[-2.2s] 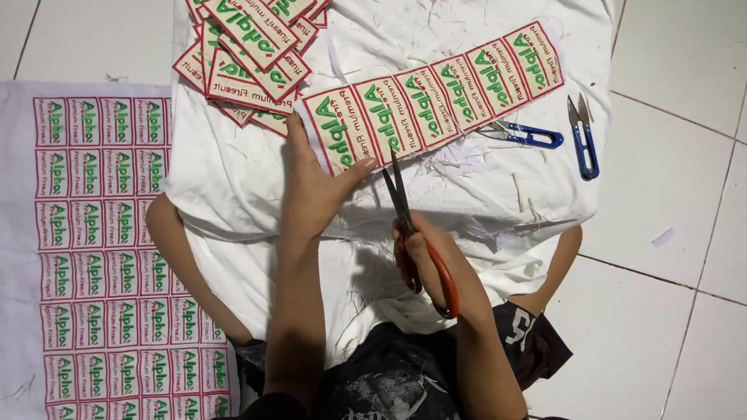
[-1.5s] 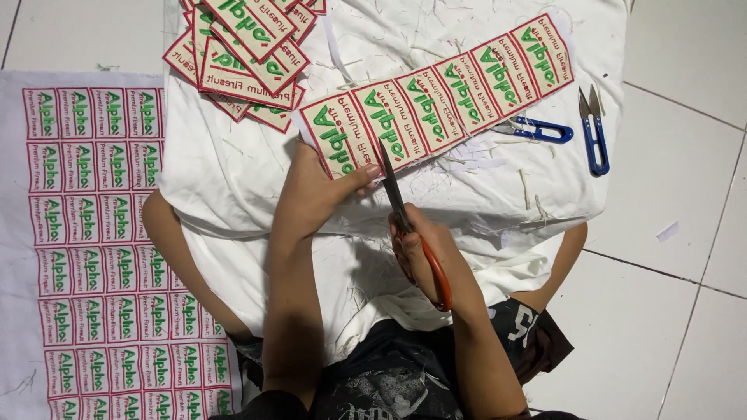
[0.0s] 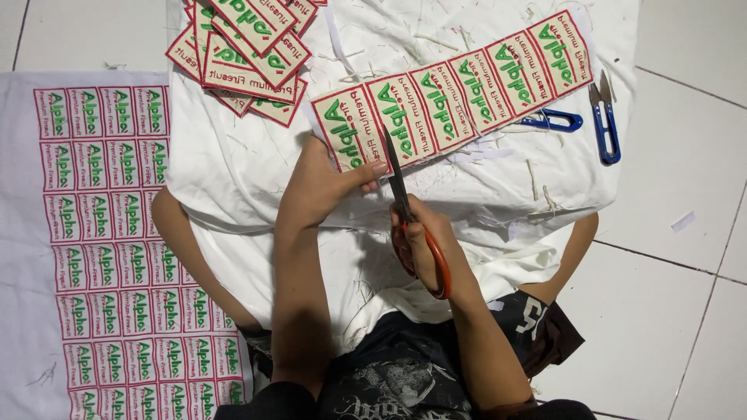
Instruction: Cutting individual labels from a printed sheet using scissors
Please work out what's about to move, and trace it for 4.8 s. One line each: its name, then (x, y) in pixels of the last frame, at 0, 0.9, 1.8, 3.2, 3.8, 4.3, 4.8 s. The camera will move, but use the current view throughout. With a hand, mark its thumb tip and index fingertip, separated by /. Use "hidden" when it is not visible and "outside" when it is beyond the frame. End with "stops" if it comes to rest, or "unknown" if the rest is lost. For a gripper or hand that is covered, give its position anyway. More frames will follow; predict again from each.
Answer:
orange-handled scissors: (405, 212) (407, 208) (409, 210) (414, 206) (423, 219) (412, 205) (408, 203)
strip of Alpha labels: (451, 98) (455, 107) (456, 111) (458, 117) stops
single Alpha label: (351, 132) (354, 147) (356, 150) (362, 161) stops
left hand: (386, 168)/(370, 152) (378, 150)/(365, 144) (391, 154)/(376, 145) (383, 146)/(372, 149) (378, 147)/(371, 144) stops
right hand: (413, 221)/(392, 229) (414, 218)/(393, 226) (418, 207)/(395, 224) (423, 200)/(397, 220) (442, 208)/(405, 243) (423, 190)/(401, 222) (430, 193)/(388, 207)

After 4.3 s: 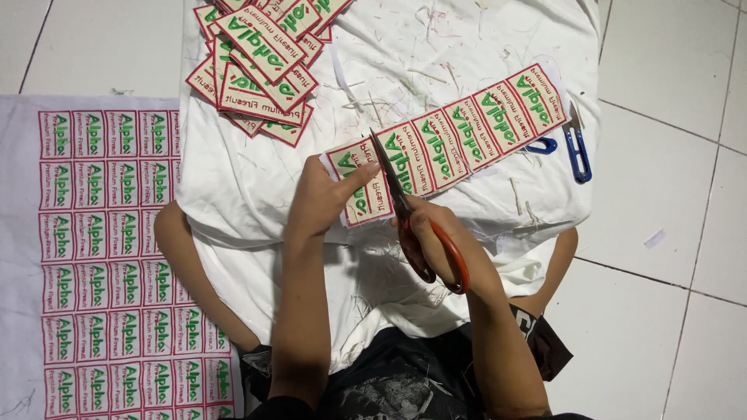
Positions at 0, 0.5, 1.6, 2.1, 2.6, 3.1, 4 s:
orange-handled scissors: (407, 217) (404, 215) (402, 212) (397, 206) (398, 199) (449, 169) (512, 196)
strip of Alpha labels: (446, 142) (445, 144) (447, 140) (446, 142) (463, 133) (480, 126) (480, 126)
single Alpha label: (358, 181) (358, 180) (360, 180) (357, 184) (357, 187) (366, 200) (422, 191)
left hand: (378, 166)/(374, 166) (374, 164)/(367, 166) (380, 166)/(373, 165) (378, 170)/(369, 168) (377, 174)/(366, 173) (389, 192)/(379, 169) (367, 161)/(361, 127)
right hand: (418, 203)/(397, 234) (425, 204)/(384, 220) (416, 205)/(383, 221) (412, 197)/(382, 218) (404, 188)/(384, 210) (420, 175)/(421, 166) (467, 205)/(480, 181)

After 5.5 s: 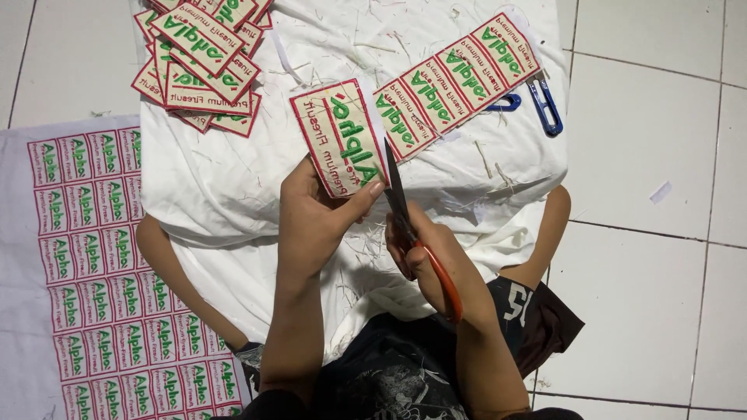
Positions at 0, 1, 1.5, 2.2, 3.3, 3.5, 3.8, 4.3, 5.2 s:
orange-handled scissors: (410, 236) (405, 229) (402, 220) (398, 226) (402, 228) (399, 231) (401, 231) (404, 229) (451, 183)
single Alpha label: (340, 139) (333, 137) (339, 140) (342, 153) (350, 172) (346, 175) (354, 185) (359, 192) (382, 207)
left hand: (384, 183)/(359, 175) (385, 180)/(359, 169) (381, 185)/(360, 164) (372, 163)/(369, 167) (370, 162)/(367, 176) (370, 159)/(362, 182) (376, 172)/(367, 196) (380, 178)/(373, 200) (402, 204)/(387, 215)
right hand: (415, 251)/(381, 237) (402, 253)/(383, 241) (403, 235)/(385, 229) (395, 248)/(379, 235) (395, 258)/(386, 236) (390, 259)/(383, 237) (398, 259)/(380, 232) (400, 256)/(384, 232) (430, 189)/(426, 183)

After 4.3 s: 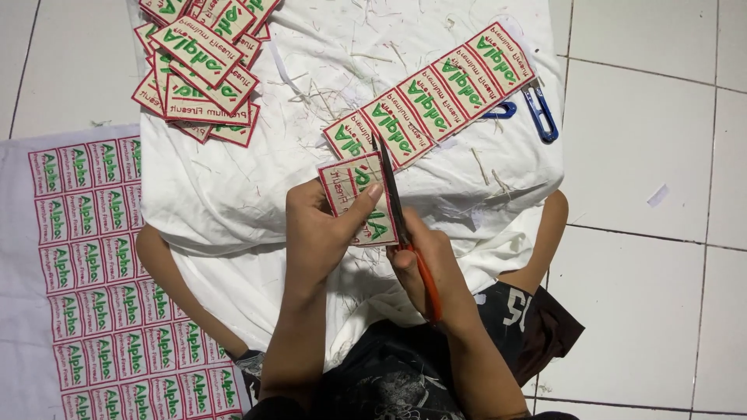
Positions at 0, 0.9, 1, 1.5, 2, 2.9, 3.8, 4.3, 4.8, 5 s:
orange-handled scissors: (403, 237) (449, 191) (451, 190) (475, 189) (479, 193) (442, 233) (416, 255) (424, 264) (416, 258) (418, 259)
single Alpha label: (358, 201) (381, 215) (383, 221) (357, 192) (356, 194) (340, 175) (344, 197) (332, 185) (336, 189) (336, 190)
left hand: (379, 187)/(372, 208) (401, 212)/(387, 223) (403, 221)/(391, 222) (367, 201)/(359, 171) (368, 206)/(342, 164) (360, 184)/(344, 197) (353, 203)/(350, 194) (339, 194)/(337, 185) (345, 195)/(341, 186) (346, 193)/(344, 184)
right hand: (400, 265)/(383, 240) (428, 197)/(424, 191) (404, 198)/(432, 176) (434, 185)/(452, 174) (443, 184)/(456, 173) (462, 255)/(406, 222) (392, 293)/(413, 260) (413, 310)/(404, 255) (399, 309)/(409, 260) (401, 307)/(408, 261)

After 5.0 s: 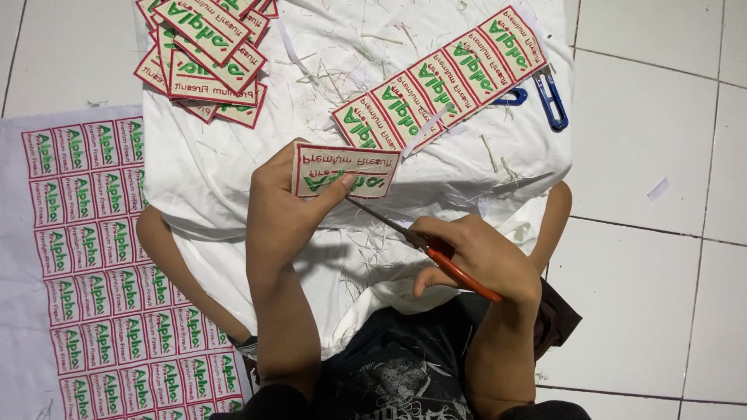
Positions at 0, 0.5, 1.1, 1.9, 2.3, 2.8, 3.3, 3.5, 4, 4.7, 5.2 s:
orange-handled scissors: (425, 245) (427, 243) (438, 253) (470, 148) (419, 199) (410, 214) (409, 214) (407, 212) (402, 215) (395, 218) (407, 212)
single Alpha label: (345, 173) (336, 168) (329, 157) (372, 141) (325, 156) (321, 158) (321, 157) (319, 157) (314, 158) (316, 166) (333, 170)
left hand: (356, 176)/(353, 166) (346, 172)/(341, 163) (336, 165)/(328, 156) (383, 176)/(381, 172) (371, 163)/(352, 149) (367, 163)/(349, 148) (370, 161)/(353, 147) (371, 159)/(354, 148) (368, 165)/(344, 150) (373, 173)/(330, 136) (385, 184)/(346, 150)
right hand: (407, 292)/(415, 247) (411, 292)/(420, 245) (432, 312)/(424, 248) (404, 179)/(438, 154) (438, 223)/(384, 174) (424, 236)/(364, 208) (428, 232)/(364, 216) (424, 228)/(369, 219) (396, 234)/(378, 225) (393, 243)/(370, 224) (402, 238)/(379, 218)

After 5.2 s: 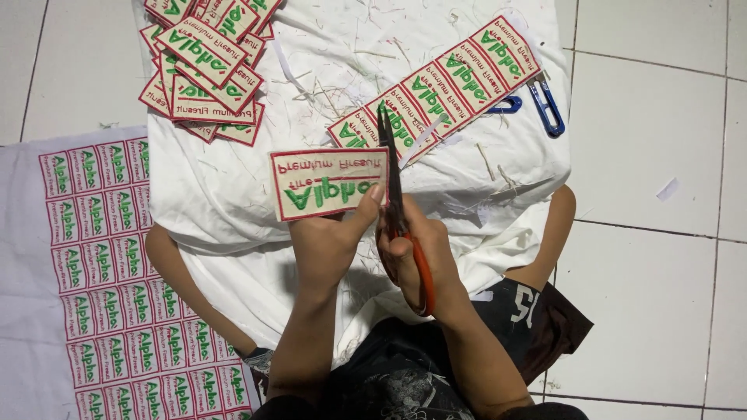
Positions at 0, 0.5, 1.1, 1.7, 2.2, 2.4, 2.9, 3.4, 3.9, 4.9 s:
orange-handled scissors: (399, 224) (437, 200) (395, 224) stops
single Alpha label: (330, 183) (320, 181) (308, 146) (312, 146) (308, 147) (308, 147) (317, 149) (320, 156) (328, 162) (323, 178)
left hand: (381, 195)/(343, 163) (370, 185)/(371, 197) (358, 179)/(346, 184) (359, 175)/(343, 183) (356, 177)/(341, 182) (356, 175)/(341, 180) (365, 180)/(347, 180) (354, 170)/(352, 171) (361, 174)/(358, 178) (345, 173)/(343, 169)
right hand: (392, 250)/(374, 229) (458, 218)/(411, 202) (396, 239)/(373, 230) (396, 246)/(361, 231) (385, 251)/(372, 234) (389, 249)/(373, 235) (384, 250)/(377, 232) (381, 255)/(372, 232) (383, 254)/(374, 229) (410, 243)/(365, 236)

